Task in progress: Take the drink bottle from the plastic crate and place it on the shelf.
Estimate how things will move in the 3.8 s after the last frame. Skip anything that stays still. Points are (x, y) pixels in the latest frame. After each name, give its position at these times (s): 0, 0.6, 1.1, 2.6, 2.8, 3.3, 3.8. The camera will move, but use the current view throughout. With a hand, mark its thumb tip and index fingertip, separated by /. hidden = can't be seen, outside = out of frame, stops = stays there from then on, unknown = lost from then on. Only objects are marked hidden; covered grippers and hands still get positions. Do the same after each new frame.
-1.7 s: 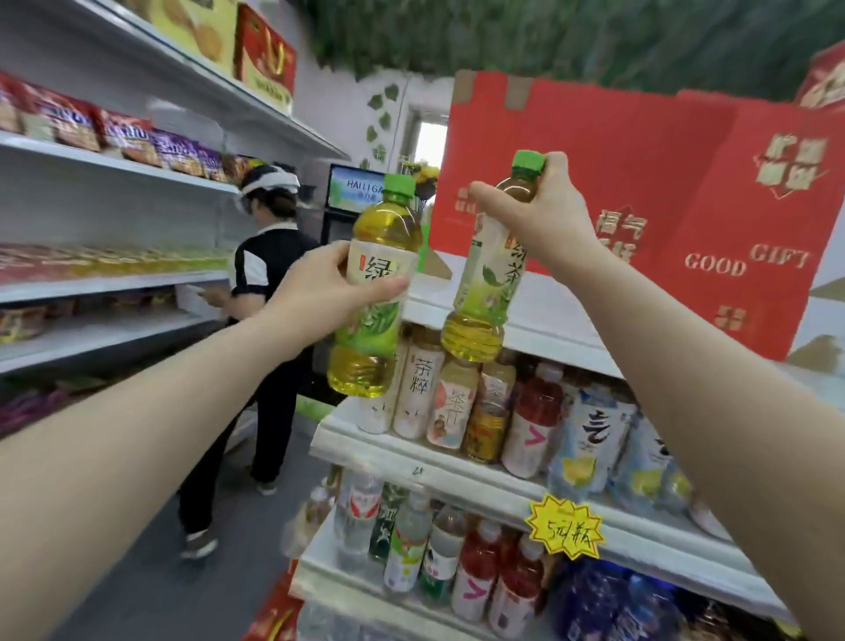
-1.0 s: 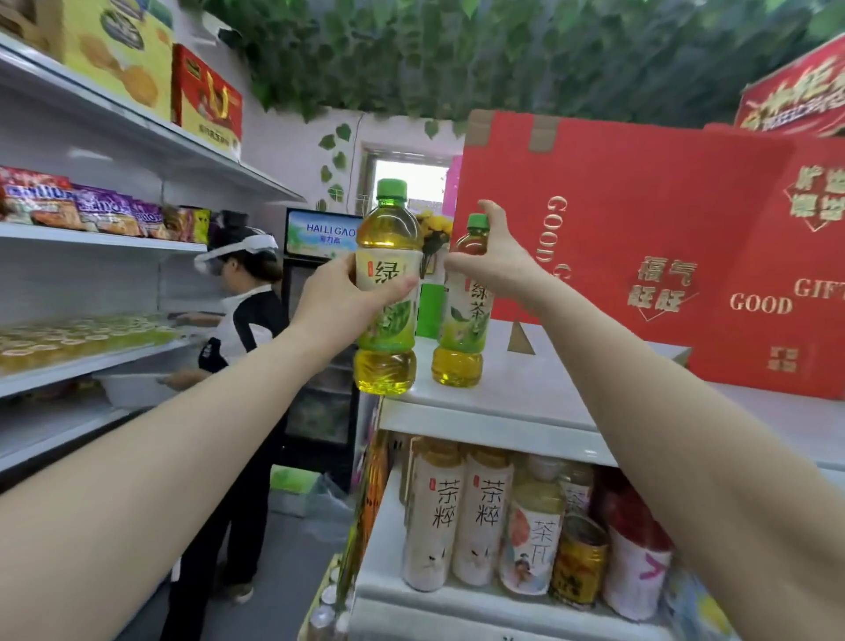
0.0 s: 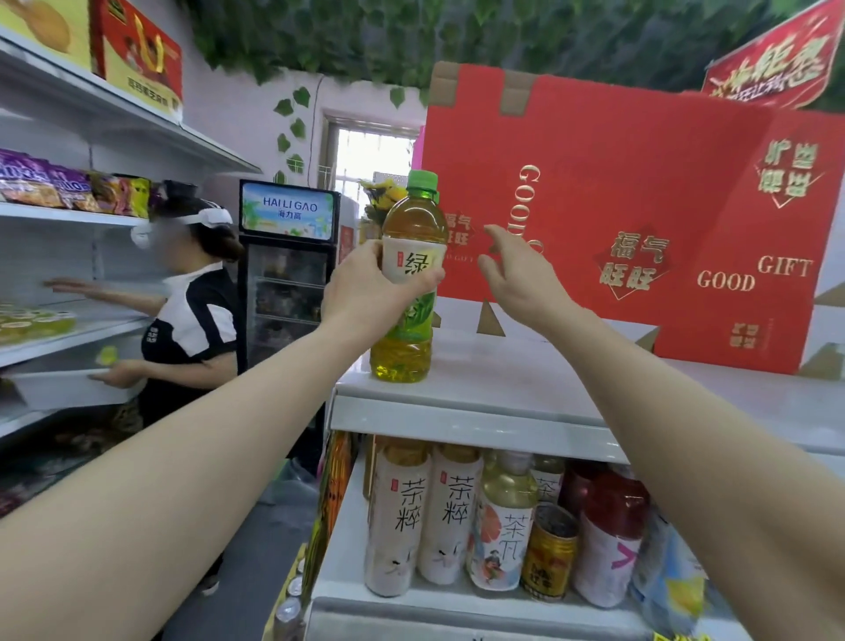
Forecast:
green tea bottle with green cap: (411, 280) (410, 281) (427, 308) hidden hidden hidden hidden
left hand: (444, 264)/(408, 255) (438, 287)/(384, 231) (455, 459)/(437, 349) outside outside outside outside
right hand: (482, 255)/(487, 225) (509, 292)/(514, 253) (599, 430)/(595, 347) outside outside outside outside

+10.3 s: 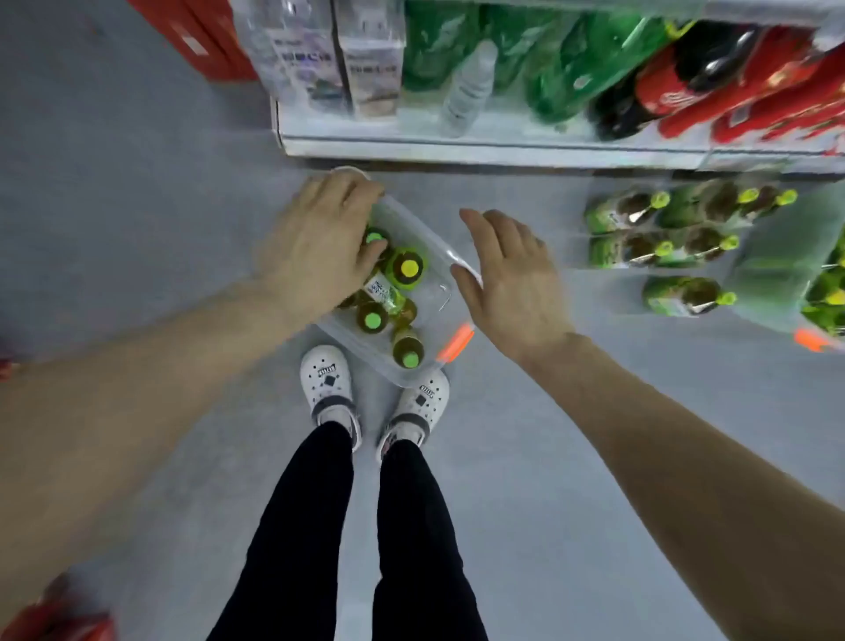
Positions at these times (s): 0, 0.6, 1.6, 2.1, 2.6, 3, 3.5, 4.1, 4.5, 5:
green tea bottle with green cap: (375, 246) (368, 244) (307, 267) (286, 286) (257, 237) hidden hidden hidden hidden hidden
green tea bottle with green cap: (347, 299) (347, 299) (347, 299) (336, 285) (419, 249) hidden hidden hidden hidden hidden
left hand: (374, 245)/(371, 195) (332, 287)/(322, 270) (325, 271)/(301, 250) (301, 280)/(280, 272) (287, 223)/(252, 203) unknown
right hand: (462, 264)/(475, 218) (370, 261)/(375, 224) (349, 251)/(355, 244) (329, 301)/(330, 269) (432, 237)/(450, 201) unknown

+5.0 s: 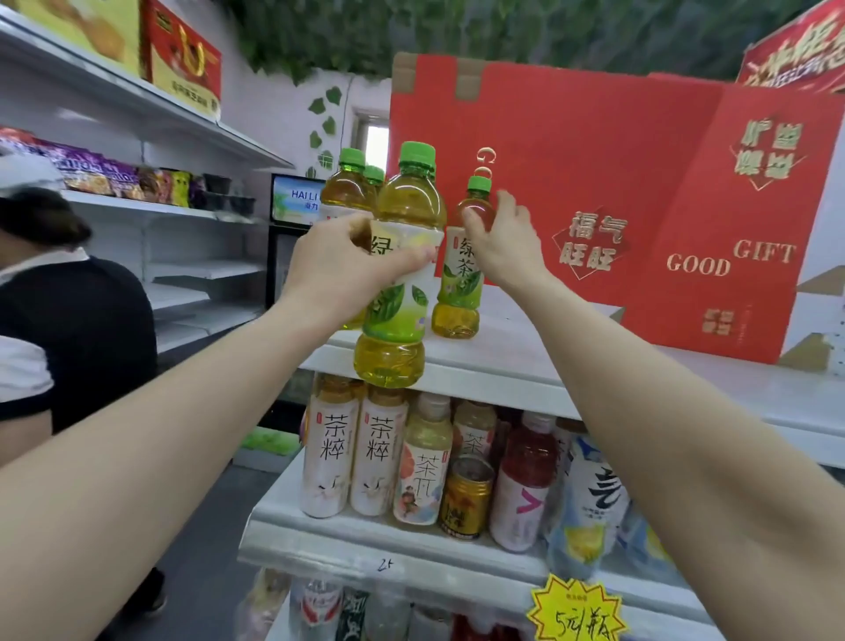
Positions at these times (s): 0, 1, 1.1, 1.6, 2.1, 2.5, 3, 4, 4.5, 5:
green tea bottle with green cap: (401, 267) (463, 259) stops
left hand: (439, 242)/(400, 239) (412, 314)/(385, 274) (416, 314)/(389, 278) (411, 317)/(382, 267) (378, 406)/(376, 361) outside/(368, 640) outside outside outside outside
right hand: (470, 208)/(495, 195) (455, 220)/(475, 162) (458, 217)/(477, 162) (457, 216)/(483, 154) (505, 394)/(519, 346) outside outside outside outside outside

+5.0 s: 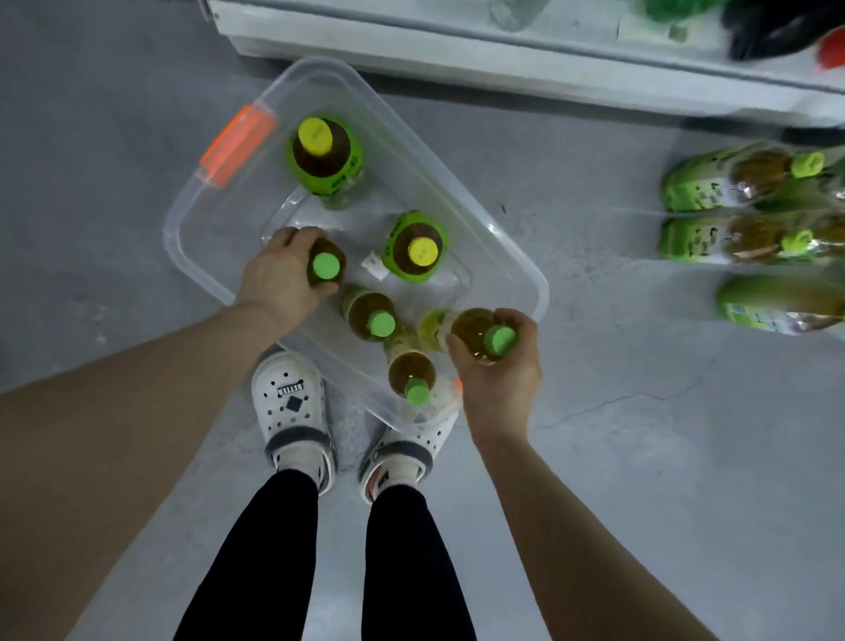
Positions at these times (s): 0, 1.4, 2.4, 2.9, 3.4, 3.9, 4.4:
green tea bottle with green cap: (323, 264) (336, 337) hidden hidden hidden hidden hidden
green tea bottle with green cap: (467, 332) (701, 329) hidden hidden hidden hidden hidden
left hand: (333, 289)/(320, 237) (388, 354)/(265, 179) unknown
right hand: (450, 339)/(493, 315) (681, 304)/(808, 227) unknown

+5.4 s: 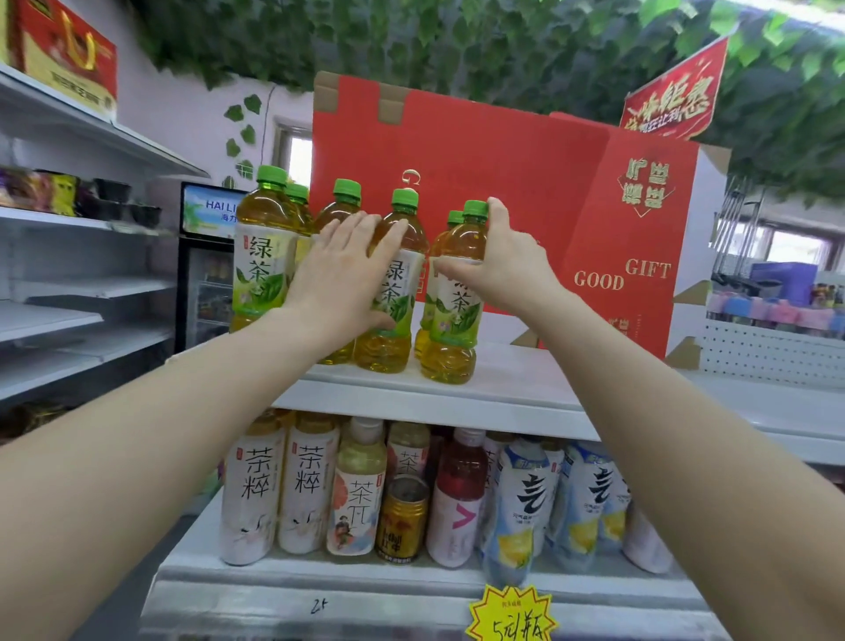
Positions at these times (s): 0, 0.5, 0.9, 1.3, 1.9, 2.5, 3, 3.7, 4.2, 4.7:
green tea bottle with green cap: (458, 293) (450, 291) (450, 292) (440, 301) hidden hidden hidden hidden hidden hidden
left hand: (396, 322)/(399, 214) (398, 322)/(397, 214) (395, 319)/(389, 227) (366, 380)/(360, 306) outside outside outside outside outside outside
right hand: (436, 256)/(489, 205) (441, 257)/(470, 240) (456, 259)/(485, 227) (462, 360)/(483, 298) outside outside outside outside outside outside

